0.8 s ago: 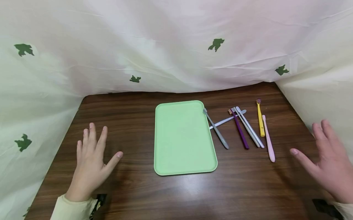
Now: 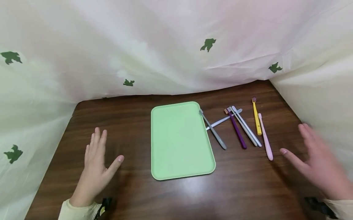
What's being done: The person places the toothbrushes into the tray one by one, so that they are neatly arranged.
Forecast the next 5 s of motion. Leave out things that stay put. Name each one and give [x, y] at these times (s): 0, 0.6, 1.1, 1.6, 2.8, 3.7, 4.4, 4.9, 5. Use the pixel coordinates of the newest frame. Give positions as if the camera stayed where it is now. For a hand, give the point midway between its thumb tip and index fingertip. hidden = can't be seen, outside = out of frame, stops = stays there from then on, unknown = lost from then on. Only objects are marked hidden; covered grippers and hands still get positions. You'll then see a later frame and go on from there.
left hand: [115, 143] [111, 132] [118, 127] [129, 128] [152, 139] stops
right hand: [298, 137] [290, 132] [283, 134] [269, 133] [235, 130] [217, 133] stops

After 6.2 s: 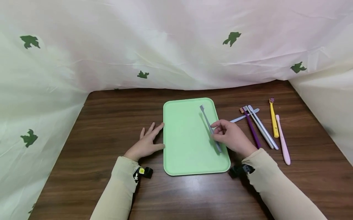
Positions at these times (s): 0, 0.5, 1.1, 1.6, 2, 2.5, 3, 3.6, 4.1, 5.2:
gray toothbrush: [211, 129] [199, 132] [185, 137] [178, 136] [175, 137] [171, 136] [170, 134] [169, 133] stops
right hand: [215, 133] [202, 136] [189, 140] [180, 140] [177, 140] [172, 138] [170, 135] [169, 136] [168, 138] [193, 142]

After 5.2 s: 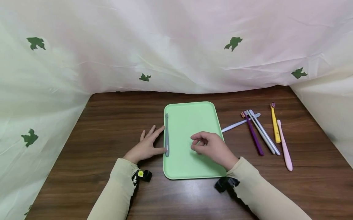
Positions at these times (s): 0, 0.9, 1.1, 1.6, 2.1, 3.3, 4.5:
right hand: [193, 145] [217, 142] [219, 140] [228, 133] [235, 130] [253, 127] [251, 132]

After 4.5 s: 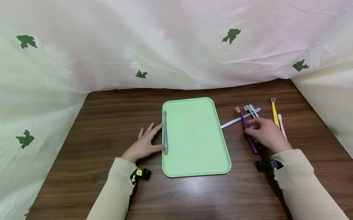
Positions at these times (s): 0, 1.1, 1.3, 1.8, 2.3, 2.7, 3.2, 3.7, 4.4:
purple toothbrush: [247, 131] [237, 128] [232, 128] [222, 127] [209, 132] [199, 133] [188, 132] [182, 132] [177, 131]
right hand: [251, 128] [240, 125] [235, 124] [224, 124] [210, 127] [200, 128] [189, 128] [184, 129] [178, 128]

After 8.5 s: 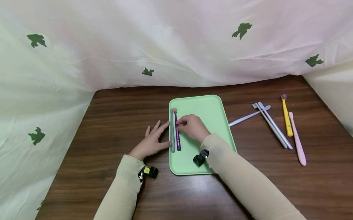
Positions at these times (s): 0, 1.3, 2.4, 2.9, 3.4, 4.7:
right hand: [178, 127] [189, 127] [213, 126] [221, 123] [230, 118] [260, 107]

